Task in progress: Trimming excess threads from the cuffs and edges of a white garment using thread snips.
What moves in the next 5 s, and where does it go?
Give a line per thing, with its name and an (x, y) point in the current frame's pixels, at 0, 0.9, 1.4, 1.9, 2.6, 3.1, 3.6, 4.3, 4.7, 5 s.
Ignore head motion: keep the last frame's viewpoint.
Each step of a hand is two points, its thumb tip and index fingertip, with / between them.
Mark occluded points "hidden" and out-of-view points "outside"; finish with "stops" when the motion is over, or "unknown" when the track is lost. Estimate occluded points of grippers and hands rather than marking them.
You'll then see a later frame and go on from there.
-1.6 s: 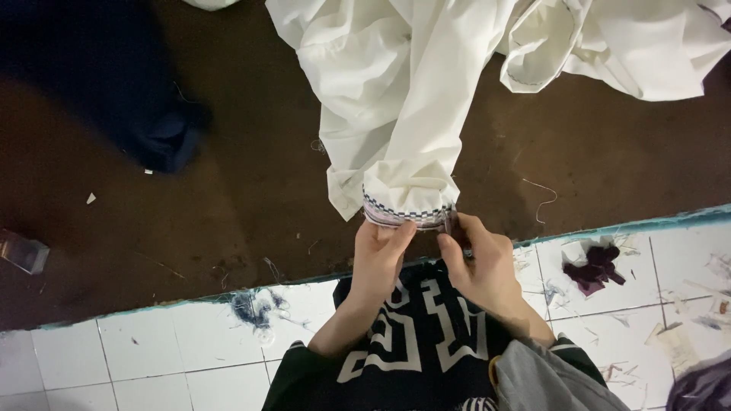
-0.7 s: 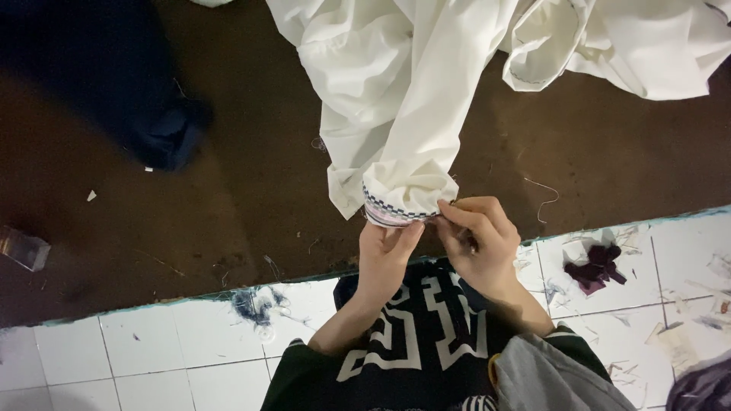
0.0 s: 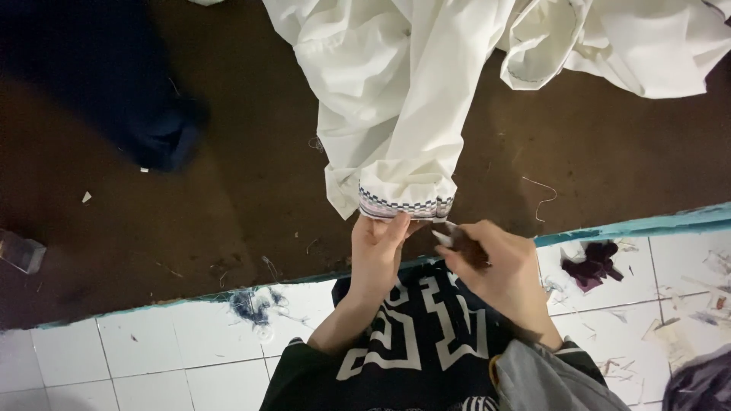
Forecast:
thread snips: (461, 243) (471, 249) (467, 234) (497, 251) (483, 240) (490, 230) (463, 247) (469, 242) (484, 252) (492, 262)
left hand: (410, 214)/(383, 169) (408, 216)/(387, 174) (417, 231)/(408, 194) (398, 206)/(401, 201) (378, 229)/(390, 182) (394, 197)/(417, 177) (414, 230)/(421, 201) (421, 223)/(440, 194) (402, 179)/(426, 189) (414, 192)/(399, 197)
right hand: (440, 248)/(458, 234) (451, 247)/(456, 244) (436, 221)/(441, 206) (464, 246)/(460, 223) (454, 245)/(452, 236) (460, 230)/(458, 213) (443, 254)/(460, 240) (438, 245)/(465, 206) (462, 243)/(467, 228) (469, 249)/(474, 236)

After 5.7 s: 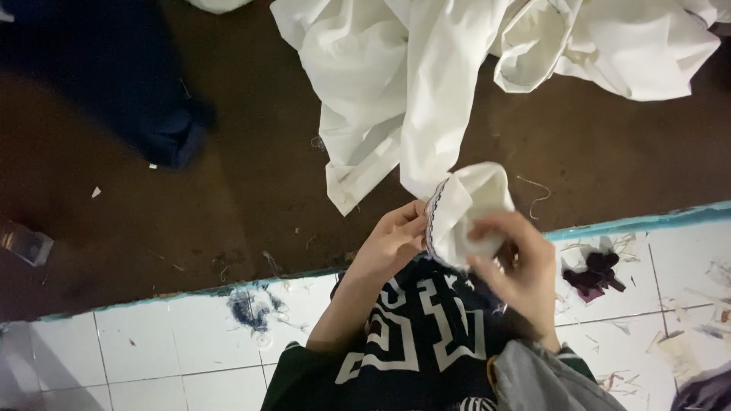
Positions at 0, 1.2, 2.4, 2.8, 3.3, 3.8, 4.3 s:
white garment with patterned cuff: (423, 105) (416, 98) (413, 100) (415, 100) (413, 101) (413, 98) (417, 88)
thread snips: (505, 258) (488, 227) (493, 216) (490, 222) (521, 215) (528, 208) (489, 229)
left hand: (431, 218)/(429, 228) (379, 194)/(395, 188) (370, 199)/(391, 178) (372, 202)/(395, 182) (373, 201)/(391, 186) stops
right hand: (465, 256)/(475, 224) (458, 221)/(452, 206) (462, 208)/(461, 209) (458, 213)/(462, 201) (498, 200)/(493, 198) (503, 192)/(501, 195) (460, 219)/(461, 209)

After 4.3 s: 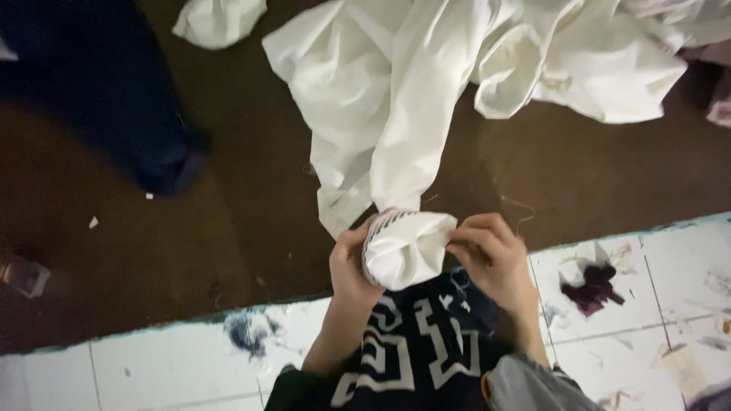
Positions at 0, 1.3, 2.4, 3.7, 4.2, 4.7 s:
white garment with patterned cuff: (402, 120) (407, 126) (411, 162) (392, 103) (401, 118) (396, 109)
thread snips: (477, 253) (504, 280) (484, 294) (513, 216) (471, 247) (461, 216)
left hand: (367, 227)/(383, 215) (371, 251)/(398, 240) (409, 305)/(400, 252) (375, 211)/(354, 183) (405, 220)/(397, 191) (418, 202)/(426, 189)
right hand: (450, 244)/(449, 234) (482, 269)/(470, 258) (462, 287)/(461, 298) (494, 209)/(489, 214) (450, 241)/(452, 228) (443, 201)/(442, 195)

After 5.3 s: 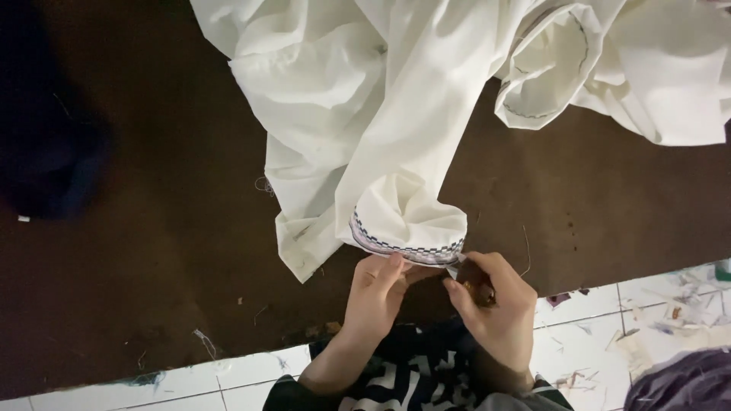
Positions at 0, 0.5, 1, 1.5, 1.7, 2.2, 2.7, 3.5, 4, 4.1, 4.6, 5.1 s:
white garment with patterned cuff: (394, 123) (398, 119) (400, 119) (402, 116) (403, 116) (404, 118) (405, 120) (403, 122) (407, 108) (407, 98) (391, 38) (389, 39)
thread snips: (473, 281) (462, 280) (477, 291) (466, 285) (464, 285) (456, 270) (469, 288) (483, 290) (522, 268) (502, 254) (435, 141) (440, 156)
left hand: (402, 252)/(423, 274) (405, 256)/(416, 293) (406, 259)/(423, 273) (420, 263)/(425, 287) (423, 262)/(399, 292) (430, 266)/(412, 297) (429, 268)/(436, 273) (434, 270)/(444, 252) (412, 221)/(436, 220) (404, 187)/(414, 208) (381, 125)/(391, 123) (377, 133)/(386, 153)
right hand: (452, 277)/(465, 263) (445, 282)/(456, 277) (451, 287)/(463, 261) (444, 286)/(465, 274) (445, 288)/(466, 280) (451, 287)/(448, 280) (455, 296)/(459, 280) (463, 281)/(462, 283) (498, 254)/(508, 235) (475, 246)/(486, 228) (418, 139)/(414, 116) (418, 155)/(429, 133)

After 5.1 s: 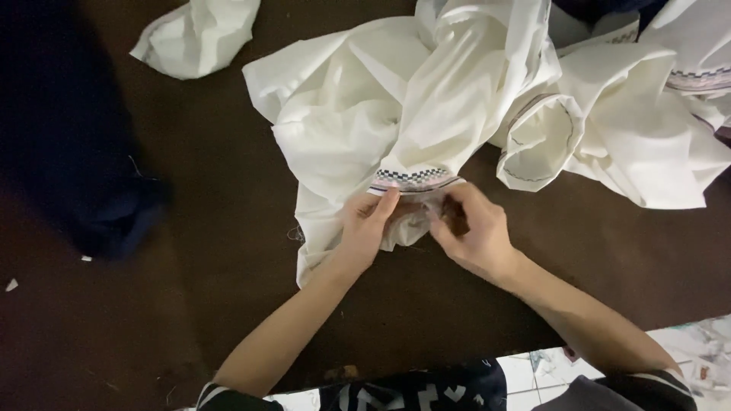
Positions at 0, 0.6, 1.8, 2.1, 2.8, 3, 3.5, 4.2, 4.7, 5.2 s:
thread snips: (451, 215) (439, 207) (434, 214) (452, 215) (431, 254) (444, 212) (440, 213) stops
left hand: (396, 193)/(403, 210) (402, 194)/(414, 193) (402, 198)/(404, 219) (398, 196)/(403, 213) (402, 196)/(413, 208) (406, 194)/(407, 221) (406, 195)/(402, 226) (404, 198)/(400, 231) stops
right hand: (432, 213)/(442, 195) (427, 214)/(441, 205) (426, 219)/(438, 220) (436, 213)/(449, 196) (422, 256)/(430, 246) (429, 222)/(444, 199) (431, 219)/(448, 219) (427, 216)/(446, 221) (429, 219)/(450, 226) (429, 218)/(448, 228)

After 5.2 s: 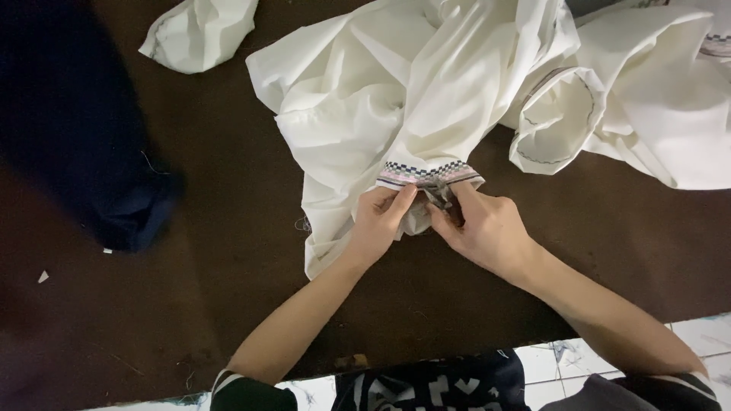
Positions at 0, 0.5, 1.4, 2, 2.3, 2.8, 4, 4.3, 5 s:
white garment with patterned cuff: (413, 110) (412, 109) (405, 117) stops
thread snips: (447, 202) (443, 202) (464, 210) (462, 213) (465, 214) (460, 222) (430, 222) stops
left hand: (412, 186)/(401, 219) (411, 182)/(402, 216) (431, 221)/(423, 233) (404, 225)/(412, 225) (398, 238)/(410, 226) (402, 240)/(408, 182) (393, 212)/(401, 170) (394, 213)/(397, 169) (402, 230)/(409, 194)
right hand: (436, 205)/(457, 215) (436, 205)/(457, 220) (439, 205)/(446, 191) (434, 206)/(446, 223) (436, 204)/(445, 217) (437, 214)/(449, 213) (418, 229)/(434, 214) stops

